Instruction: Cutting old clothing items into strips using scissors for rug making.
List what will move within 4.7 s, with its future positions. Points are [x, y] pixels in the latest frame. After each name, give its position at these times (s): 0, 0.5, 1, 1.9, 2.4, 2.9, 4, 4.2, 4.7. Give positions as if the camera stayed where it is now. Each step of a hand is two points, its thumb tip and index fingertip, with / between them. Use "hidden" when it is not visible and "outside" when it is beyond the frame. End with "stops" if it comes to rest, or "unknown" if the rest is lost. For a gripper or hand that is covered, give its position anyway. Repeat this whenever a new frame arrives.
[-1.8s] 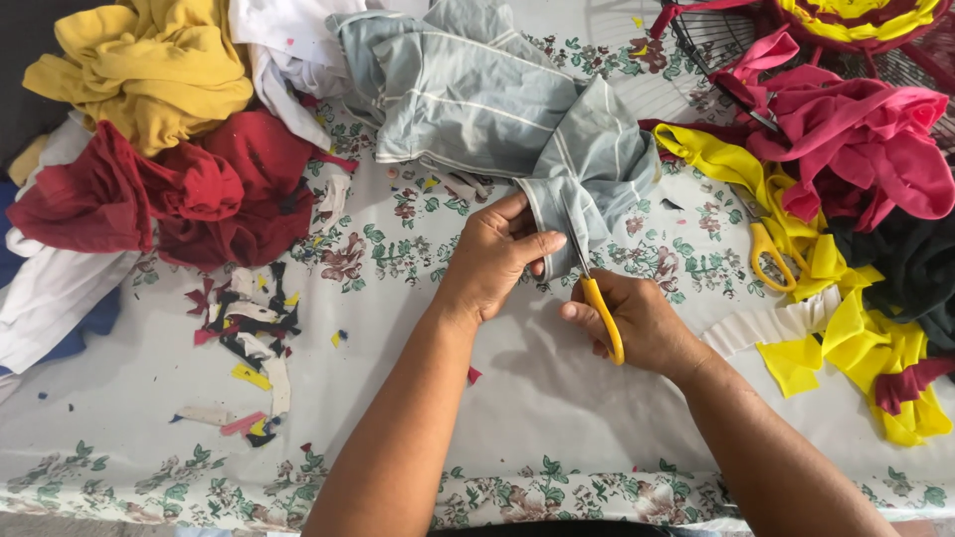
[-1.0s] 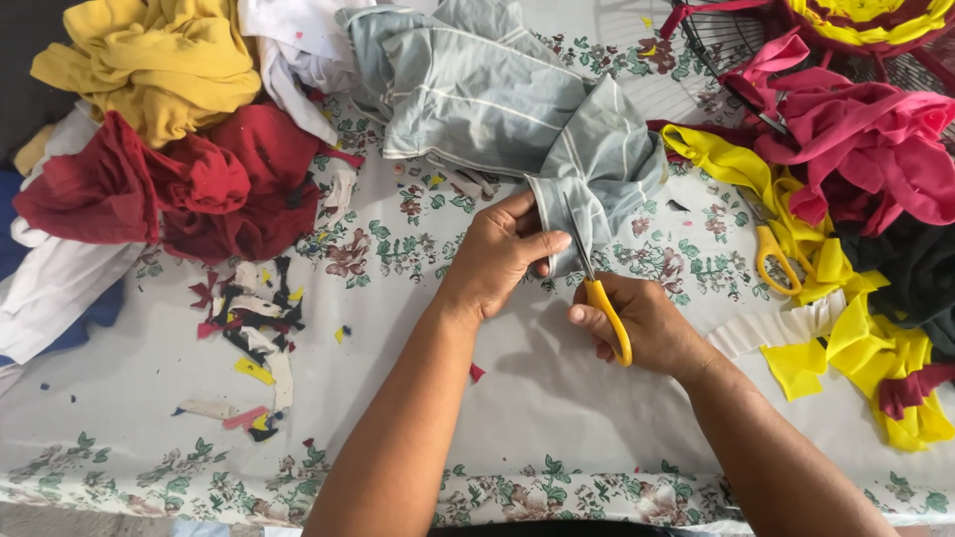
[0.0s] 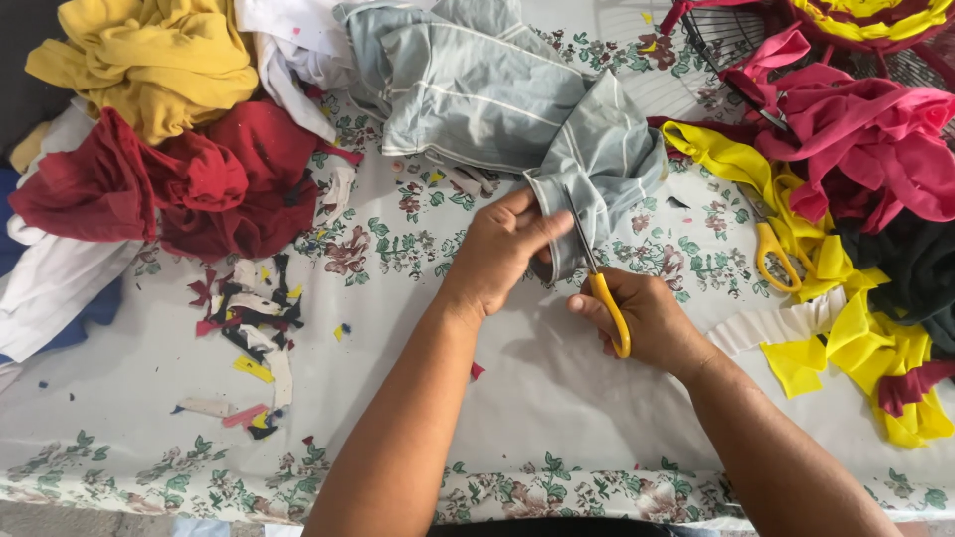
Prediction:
yellow-handled scissors: [598, 282] [598, 288] [599, 288] [597, 292] [599, 288] [604, 286] [607, 283] [605, 281] [630, 307]
left hand: [570, 218]/[564, 192] [568, 221]/[555, 203] [567, 225]/[555, 195] [575, 230]/[564, 190] [579, 237]/[565, 179] [585, 251]/[567, 182] [597, 274]/[580, 188] [595, 267]/[579, 187] [523, 208]/[526, 204]
right hand: [578, 306]/[583, 311] [578, 312]/[588, 318] [581, 313]/[589, 319] [579, 320]/[580, 319] [581, 315]/[580, 313] [584, 313]/[584, 315] [586, 308]/[589, 316] [584, 303]/[593, 315] [612, 340]/[628, 334]

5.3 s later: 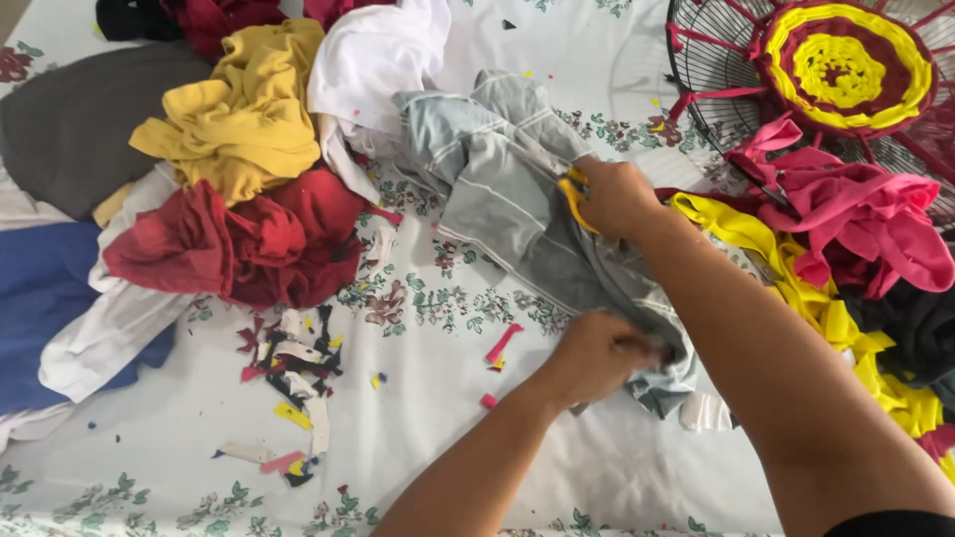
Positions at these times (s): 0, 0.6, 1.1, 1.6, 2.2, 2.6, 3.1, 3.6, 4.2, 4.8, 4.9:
grey striped garment: [545, 224] [570, 169] [573, 199] [564, 173] [565, 160] [584, 157] [586, 152] [592, 151] [580, 160] stops
yellow-handled scissors: [569, 182] [716, 104] [600, 120] [627, 149] [679, 280] [629, 309] [631, 303] [628, 300] [610, 312] stops
left hand: [653, 363]/[646, 357] [614, 289]/[619, 289] [644, 338]/[644, 336] [546, 240]/[551, 249] [567, 147]/[602, 153] [618, 169]/[620, 138] [620, 165]/[619, 127] [633, 180]/[635, 135] [598, 258]/[610, 164] [609, 263]/[609, 155] [607, 263]/[607, 156]
right hand: [577, 197]/[582, 174] [703, 135]/[730, 90] [607, 139]/[613, 122] [593, 190]/[612, 147] [640, 304]/[643, 246] [610, 334]/[597, 328] [604, 327]/[590, 314] [601, 317]/[592, 309] [582, 336]/[590, 317] [584, 329]/[587, 324] [583, 329]/[588, 326]

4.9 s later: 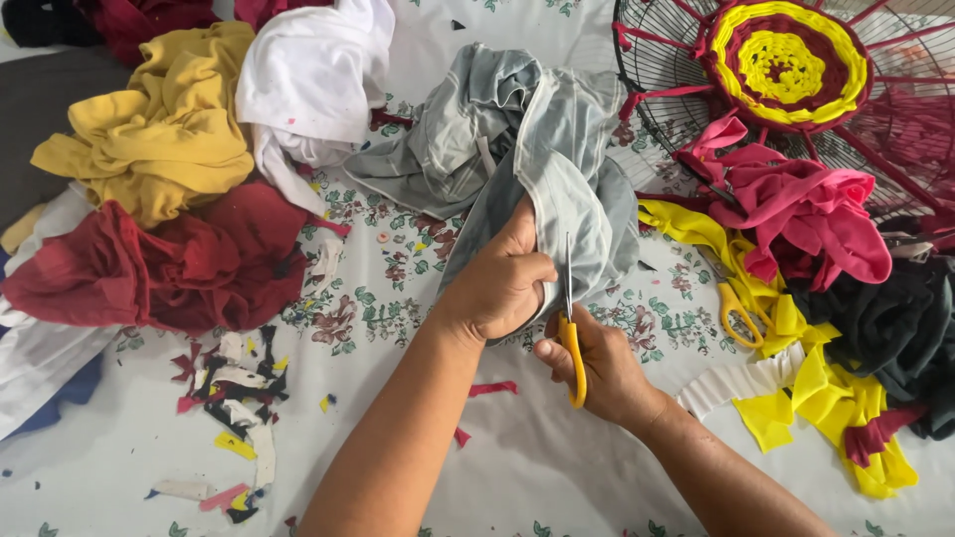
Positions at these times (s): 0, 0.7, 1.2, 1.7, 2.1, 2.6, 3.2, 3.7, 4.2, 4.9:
grey striped garment: [522, 175] [527, 175] [527, 178] [526, 181] [530, 181] [530, 183] [529, 185] stops
yellow-handled scissors: [570, 325] [576, 327] [572, 326] [570, 324] [579, 316] [579, 316] [579, 313] [585, 310] [592, 305] [597, 301]
left hand: [561, 281]/[558, 169] [561, 290]/[568, 175] [558, 293]/[570, 177] [572, 255]/[574, 197] [561, 265]/[578, 222] [542, 277]/[573, 206] [574, 260]/[579, 211] [582, 263]/[575, 190] [593, 282]/[574, 182] [589, 302]/[578, 199]
right hand: [541, 347]/[547, 341] [545, 349]/[548, 348] [545, 348]/[550, 351] [542, 343]/[550, 348] [550, 341]/[556, 339] [552, 342]/[559, 341] [552, 338]/[560, 340] [557, 329]/[559, 332] [562, 322]/[566, 330] [567, 317]/[571, 328]

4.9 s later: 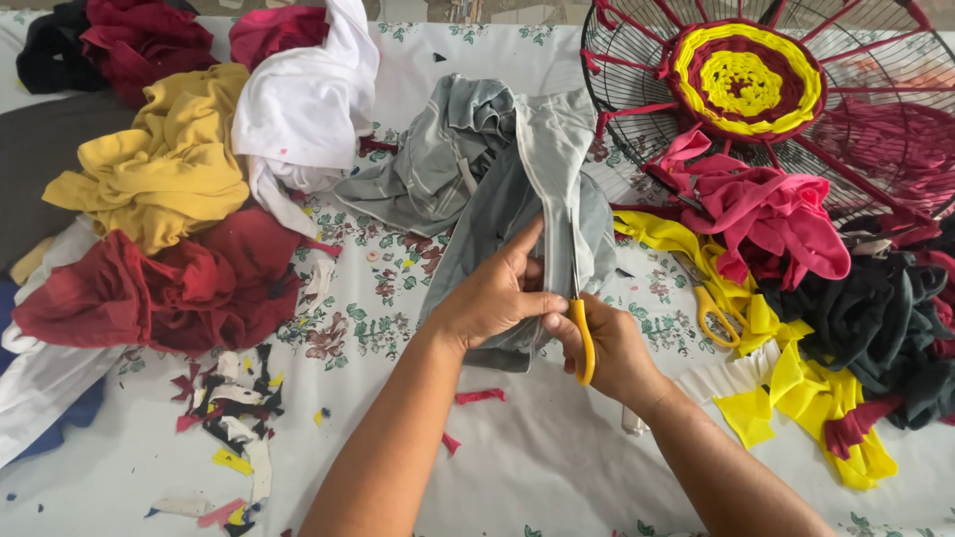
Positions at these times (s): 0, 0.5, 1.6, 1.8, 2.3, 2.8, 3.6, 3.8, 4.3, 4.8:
yellow-handled scissors: [577, 306] [562, 325] [566, 318] [564, 323] [566, 324] [567, 319] stops
left hand: [569, 306]/[555, 211] [558, 270]/[558, 221] [564, 274]/[548, 206] [561, 279]/[541, 177] [533, 243]/[552, 205] [532, 251]/[535, 187] [534, 261]/[490, 196] [540, 260]/[510, 182] [538, 260]/[543, 208] [529, 255]/[508, 188]
right hand: [550, 322]/[555, 333] [535, 345]/[544, 360] [546, 333]/[543, 344] [543, 338]/[540, 340] [543, 342]/[540, 347] [540, 337]/[549, 336] [538, 329]/[549, 322] [546, 332]/[550, 338] [546, 335]/[549, 338] [538, 333]/[548, 333]

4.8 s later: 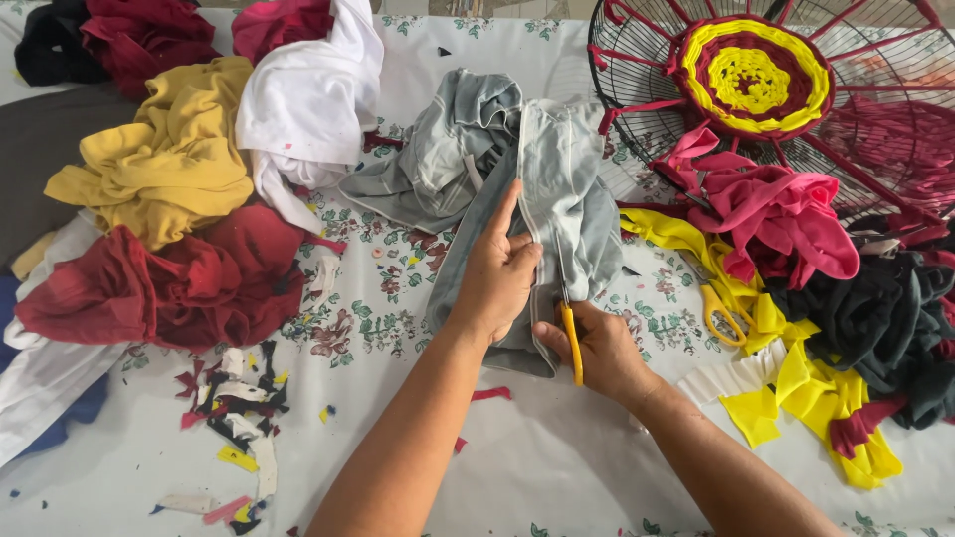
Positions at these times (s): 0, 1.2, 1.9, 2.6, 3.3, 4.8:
yellow-handled scissors: [567, 310] [567, 311] [567, 309] [567, 311] [572, 302] [582, 278]
left hand: [533, 251]/[512, 185] [536, 263]/[509, 187] [553, 263]/[521, 198] [541, 259]/[509, 190] [550, 273]/[513, 199] [571, 288]/[560, 252]
right hand: [542, 330]/[551, 330] [543, 329]/[549, 338] [549, 322]/[551, 340] [545, 328]/[550, 344] [551, 314]/[558, 340] [568, 279]/[578, 318]

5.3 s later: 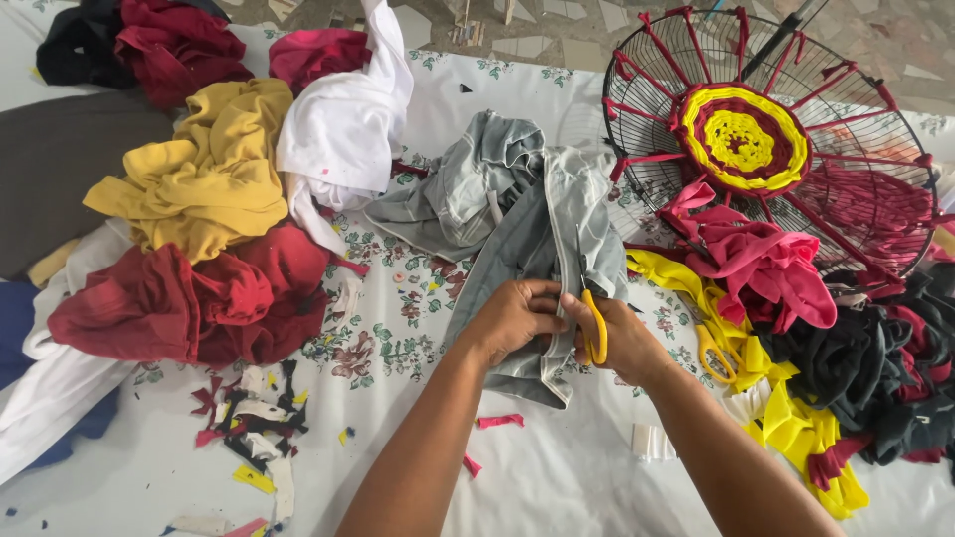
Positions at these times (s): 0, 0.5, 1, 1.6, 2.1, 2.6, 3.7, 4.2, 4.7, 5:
yellow-handled scissors: [586, 297] [588, 296] [602, 288] [596, 307] [593, 305] [596, 300] [599, 273] [602, 265] [585, 316] [580, 305]
left hand: [569, 328]/[566, 291] [567, 337]/[571, 307] [560, 246]/[557, 244] [584, 286]/[572, 250] [583, 284]/[574, 258] [586, 291]/[574, 260] [587, 303]/[581, 285] [578, 300]/[582, 283] [564, 266]/[560, 251] [571, 275]/[567, 260]
right hand: [571, 297]/[574, 332] [572, 300]/[578, 330] [585, 291]/[587, 317] [579, 315]/[589, 339] [576, 319]/[588, 342] [581, 316]/[592, 338] [584, 282]/[593, 308] [587, 277]/[597, 302] [565, 334]/[580, 352] [559, 322]/[573, 337]

